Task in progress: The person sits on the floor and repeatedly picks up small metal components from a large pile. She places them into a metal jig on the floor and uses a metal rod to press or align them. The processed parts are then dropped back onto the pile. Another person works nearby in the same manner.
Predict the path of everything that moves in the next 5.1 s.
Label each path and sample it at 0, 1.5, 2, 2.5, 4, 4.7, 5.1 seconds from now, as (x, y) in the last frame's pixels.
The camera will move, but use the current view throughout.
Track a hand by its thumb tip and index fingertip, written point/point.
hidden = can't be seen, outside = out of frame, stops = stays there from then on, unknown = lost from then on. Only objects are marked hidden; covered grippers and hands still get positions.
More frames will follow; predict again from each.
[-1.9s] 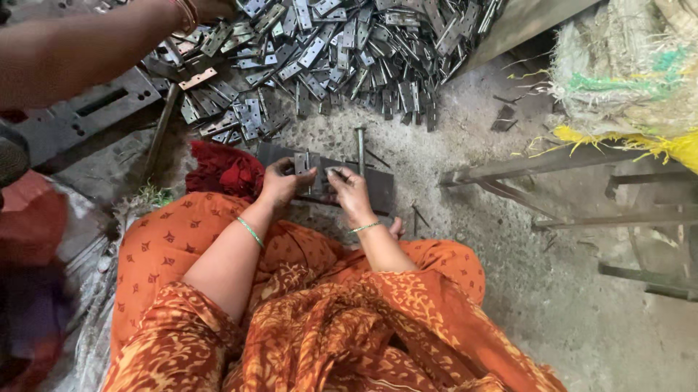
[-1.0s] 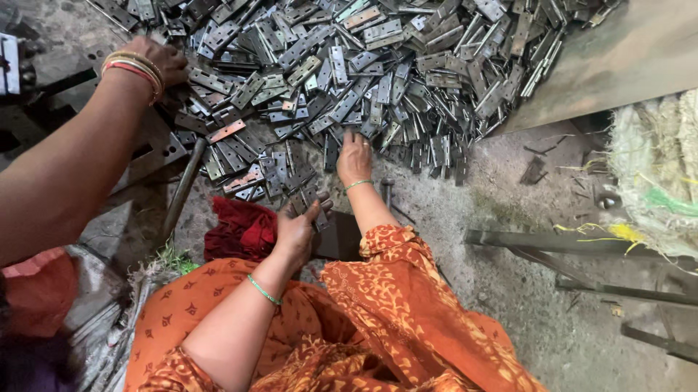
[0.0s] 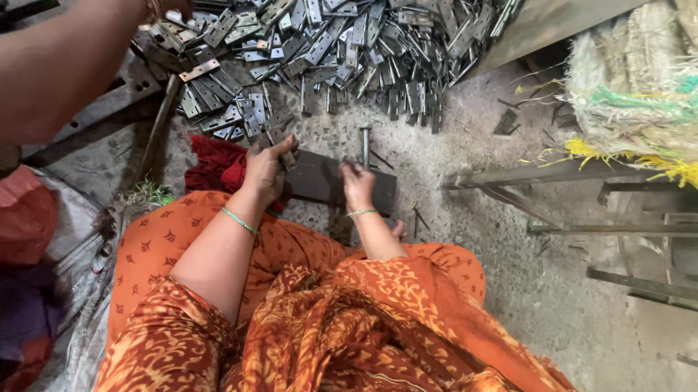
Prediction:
stack of metal hinges: (279, 149) (290, 149) (293, 147) (268, 134) (283, 151) (288, 147) (291, 147)
steel butt hinge: (350, 167) (315, 158) (317, 166) (338, 150) (316, 170) (315, 159) (319, 159)
left hand: (289, 139)/(285, 134) (314, 157)/(301, 143) (318, 159)/(302, 141) (287, 132)/(276, 124) (310, 160)/(297, 153) (317, 160)/(304, 144) (317, 163)/(306, 149)
right hand: (340, 162)/(338, 160) (318, 176)/(319, 158) (325, 175)/(317, 160) (338, 162)/(336, 157) (314, 175)/(311, 166) (326, 171)/(317, 163) (331, 170)/(324, 163)

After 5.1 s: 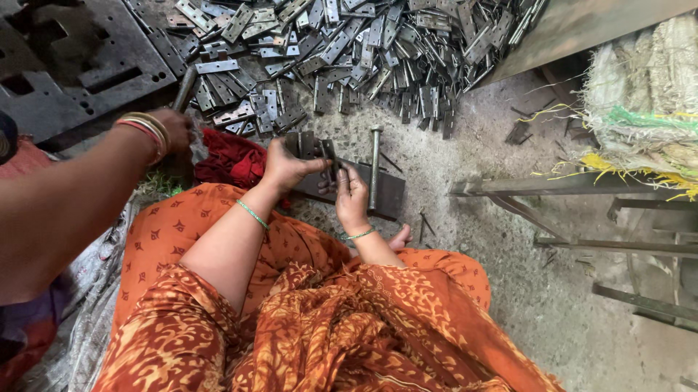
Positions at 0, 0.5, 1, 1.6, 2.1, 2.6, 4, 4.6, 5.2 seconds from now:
stack of metal hinges: (301, 146) (304, 150) (300, 154) (249, 127) (263, 129) (274, 136) (299, 154) (299, 155) (287, 155)
steel butt hinge: hidden hidden hidden (286, 104) (352, 123) (357, 153) (328, 177) (330, 167) hidden
left hand: (326, 162)/(316, 148) (324, 169)/(319, 154) (321, 146)/(314, 142) (251, 110)/(256, 110) (266, 112)/(269, 115) (285, 122)/(285, 120) (320, 171)/(308, 160) (322, 174)/(313, 156) (304, 152)/(301, 142)
right hand: (340, 171)/(333, 163) (343, 177)/(341, 174) (338, 154)/(339, 154) (301, 128)/(283, 102) (352, 128)/(349, 130) (357, 164)/(352, 168) (328, 177)/(331, 171) (341, 174)/(336, 176) (375, 129)/(378, 125)

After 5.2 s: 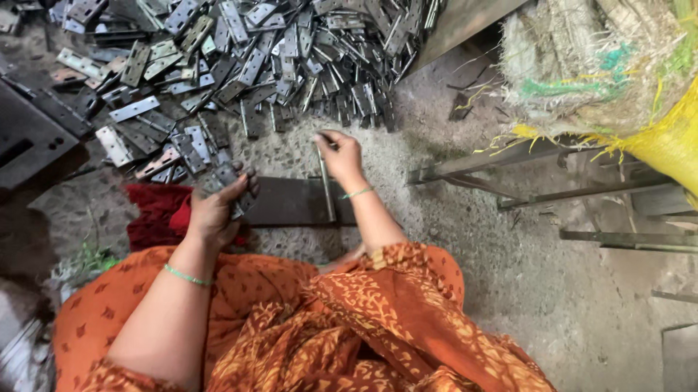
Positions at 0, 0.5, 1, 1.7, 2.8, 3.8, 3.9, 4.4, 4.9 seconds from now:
stack of metal hinges: (227, 187) (226, 191) (224, 189) (226, 178) (224, 179) (232, 178) (231, 179) (241, 189) (246, 192)
steel butt hinge: hidden (360, 102) (352, 117) (298, 187) (291, 177) (275, 195) (274, 195) (286, 201) (282, 207)
left hand: (244, 179)/(238, 170) (238, 180)/(236, 181) (239, 178)/(238, 180) (240, 165)/(235, 170) (245, 170)/(239, 166) (265, 178)/(249, 174) (264, 179)/(251, 176) (278, 191)/(258, 179) (280, 197)/(263, 186)
right hand: (315, 138)/(317, 132) (353, 114)/(366, 97) (355, 125)/(357, 109) (303, 183)/(297, 185) (298, 178)/(295, 176) (277, 192)/(268, 197) (280, 194)/(270, 198) (280, 197)/(272, 201) (284, 196)/(282, 198)

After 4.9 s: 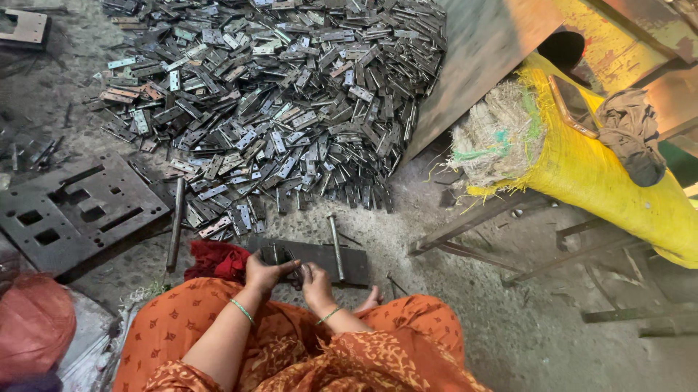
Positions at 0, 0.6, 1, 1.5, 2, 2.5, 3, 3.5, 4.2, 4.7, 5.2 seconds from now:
stack of metal hinges: (273, 255) (272, 262) (273, 263) (263, 256) (266, 257) (266, 260) (264, 254) (261, 242) (260, 244) (257, 241) (253, 237)
steel butt hinge: (300, 271) (302, 264) (302, 262) (278, 258) hidden hidden hidden hidden hidden hidden hidden
steel butt hinge: hidden hidden hidden hidden hidden (368, 207) (346, 202) (312, 264) (331, 239) hidden hidden
left hand: (298, 259)/(286, 251) (291, 263)/(287, 254) (288, 256)/(287, 250) (277, 249)/(278, 252) (276, 251)/(275, 248) (270, 249)/(274, 249) (268, 244)/(275, 244) (266, 233)/(267, 231) (269, 235)/(268, 234) (278, 230)/(271, 225) (268, 221)/(266, 224)
right hand: (302, 261)/(300, 264) (309, 255)/(307, 259) (314, 258)/(308, 261) (269, 282)/(273, 267) (361, 217)/(366, 213) (360, 215)/(370, 210) (354, 208)/(347, 205) (319, 262)/(317, 259) (332, 252)/(327, 241) (358, 245)/(353, 236) (310, 160)/(307, 151)

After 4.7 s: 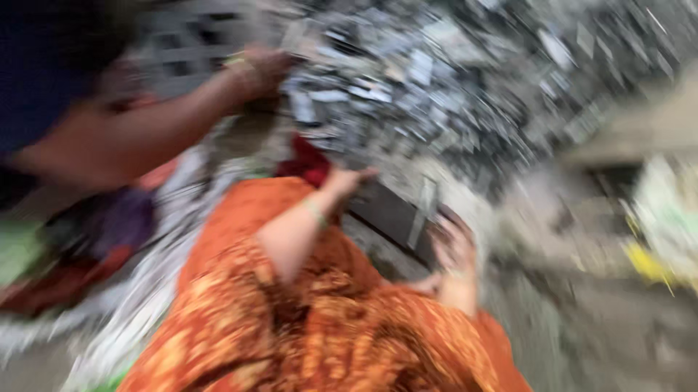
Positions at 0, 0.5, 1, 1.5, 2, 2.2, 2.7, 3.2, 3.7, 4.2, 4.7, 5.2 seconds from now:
stack of metal hinges: (354, 172) (354, 168) (354, 173) (354, 177) (354, 181) (349, 182) (346, 184) (350, 180) stops
steel butt hinge: hidden hidden hidden hidden hidden hidden (483, 181) (472, 186) (443, 238) (432, 239) stops
steel butt hinge: hidden hidden hidden hidden hidden hidden hidden hidden hidden hidden (457, 173) (431, 189)
left hand: (378, 170)/(372, 159) (379, 161)/(372, 161) (337, 175)/(341, 182) (361, 140)/(371, 153) (366, 176)/(366, 174) (361, 183)/(361, 177) (358, 184)/(357, 177) (362, 182)/(361, 172) (370, 176)/(367, 167) stops
right hand: (445, 223)/(444, 211) (459, 115)/(461, 101) (237, 259)/(204, 238) (461, 203)/(462, 194) (475, 205)/(477, 201) (472, 194)/(478, 193) (466, 191)/(482, 191) (457, 205)/(462, 197) (443, 234)/(447, 233) (446, 221)/(453, 221) (446, 181)/(458, 175) (436, 196)/(435, 192)

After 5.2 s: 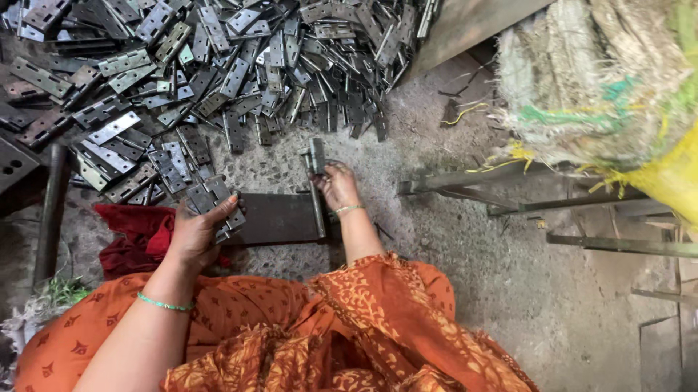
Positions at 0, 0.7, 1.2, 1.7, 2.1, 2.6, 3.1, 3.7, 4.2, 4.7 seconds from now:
stack of metal hinges: (215, 206) (205, 205) (211, 206) (212, 203) (202, 212) (203, 221) (209, 216) (211, 200) (216, 210) (203, 224)
steel butt hinge: (316, 156) (282, 191) (245, 206) (245, 213) hidden hidden hidden hidden hidden hidden
steel butt hinge: hidden hidden hidden hidden hidden (378, 124) (374, 137) (259, 179) hidden hidden
left hand: (232, 199)/(223, 189) (218, 198)/(211, 185) (231, 201)/(222, 186) (225, 193)/(227, 187) (191, 194)/(208, 186) (214, 213)/(223, 210) (220, 206)/(220, 199) (208, 195)/(214, 182) (222, 206)/(231, 197) (211, 217)/(221, 214)
right hand: (325, 161)/(321, 156) (295, 191)/(289, 191) (263, 210)/(259, 200) (261, 214)/(256, 214) (307, 159)/(313, 151) (372, 130)/(384, 123) (371, 143)/(377, 147) (278, 181)/(268, 174) (361, 130)/(359, 125) (375, 116)/(387, 108)

